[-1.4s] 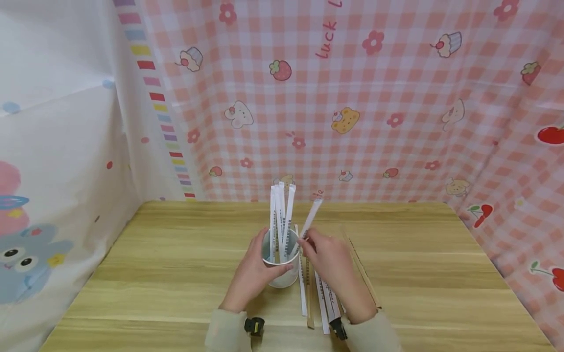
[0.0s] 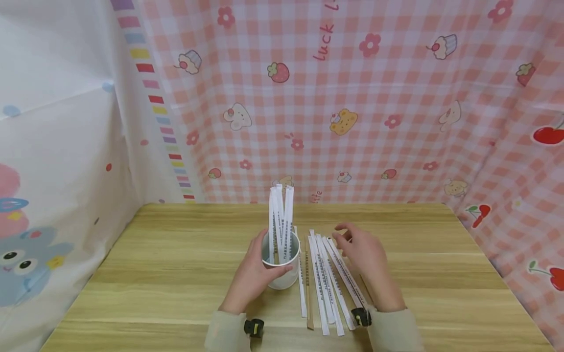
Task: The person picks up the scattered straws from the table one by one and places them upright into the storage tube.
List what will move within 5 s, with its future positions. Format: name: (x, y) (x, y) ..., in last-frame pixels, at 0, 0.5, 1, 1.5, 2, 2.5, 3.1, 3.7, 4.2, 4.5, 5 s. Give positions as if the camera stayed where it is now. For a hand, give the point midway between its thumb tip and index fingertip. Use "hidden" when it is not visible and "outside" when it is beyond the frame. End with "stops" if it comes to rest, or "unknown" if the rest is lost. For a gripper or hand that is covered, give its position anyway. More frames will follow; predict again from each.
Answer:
brown paper-wrapped straw: (363, 274) (363, 274) (356, 273) (347, 268) (349, 261) (353, 258) (351, 215) (337, 217) (314, 230) (304, 240) (301, 240)
right hand: (330, 229) (350, 244) (347, 264) (343, 268) (343, 258) (346, 250) (340, 223) (316, 229) (300, 241) (295, 249) (292, 252)

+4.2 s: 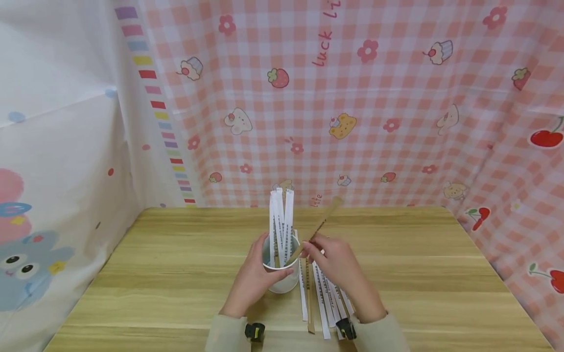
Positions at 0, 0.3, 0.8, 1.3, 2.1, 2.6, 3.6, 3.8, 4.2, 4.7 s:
brown paper-wrapped straw: (315, 233) (305, 244) (301, 243) (299, 246) (301, 237) (294, 228) stops
white paper-wrapped straw: (346, 275) (346, 275) (346, 275) (346, 275) (346, 275) (346, 275) (346, 275) (349, 276) (348, 276) (355, 268)
right hand: (301, 244) (296, 252) (293, 256) (294, 259) (295, 253) (302, 242) (334, 252) (334, 265) (345, 273) (348, 264)

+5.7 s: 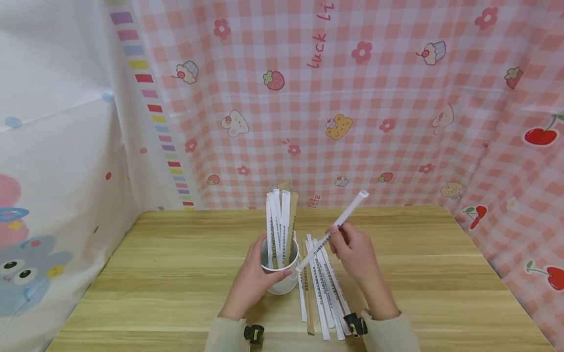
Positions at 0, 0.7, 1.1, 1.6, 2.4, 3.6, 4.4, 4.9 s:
white paper-wrapped straw: (331, 232) (329, 228) (311, 236) (301, 246) (298, 252) (303, 247) stops
right hand: (325, 229) (321, 230) (305, 242) (293, 253) (287, 260) (323, 258) (329, 279) (326, 277)

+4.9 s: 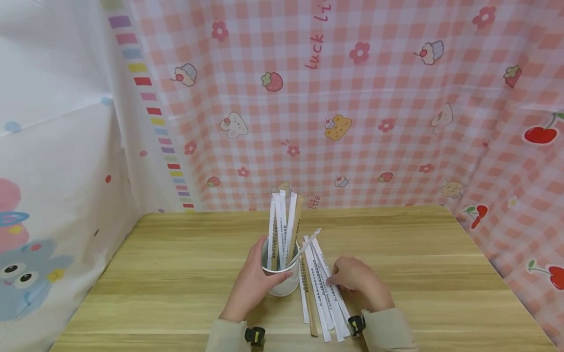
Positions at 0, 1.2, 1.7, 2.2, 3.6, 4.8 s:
white paper-wrapped straw: (335, 286) (332, 255) (328, 245) (324, 247) (318, 256) (333, 228)
right hand: (327, 278) (324, 250) (321, 244) (318, 247) (310, 252) (325, 233)

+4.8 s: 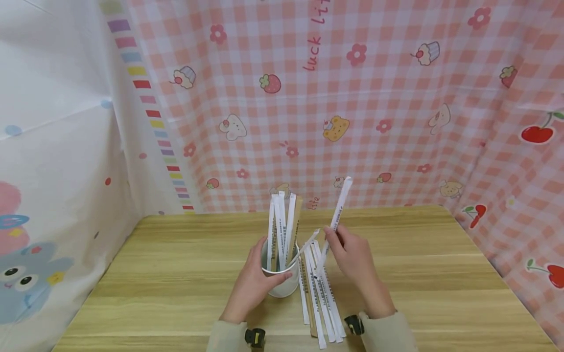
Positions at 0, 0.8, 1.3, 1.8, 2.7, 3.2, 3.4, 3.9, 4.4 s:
white paper-wrapped straw: (332, 229) (308, 239) (304, 242) (302, 242) stops
white paper-wrapped straw: (330, 291) (330, 291) (330, 291) (330, 291) (328, 289) (328, 285) (331, 277) (322, 236) (320, 230)
right hand: (324, 233) (299, 242) (292, 261) (297, 254) (321, 278) (324, 279) (325, 271) (317, 241) (311, 239)

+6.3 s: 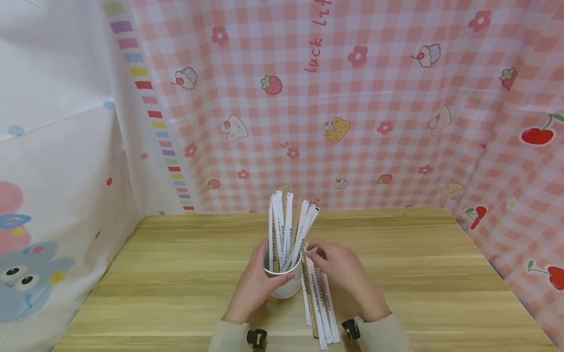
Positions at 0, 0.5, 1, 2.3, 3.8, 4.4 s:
white paper-wrapped straw: (328, 293) (328, 293) (325, 291) (322, 256) (298, 236) (297, 235)
right hand: (304, 248) (313, 256) (318, 277) (317, 246) (296, 257) (306, 257)

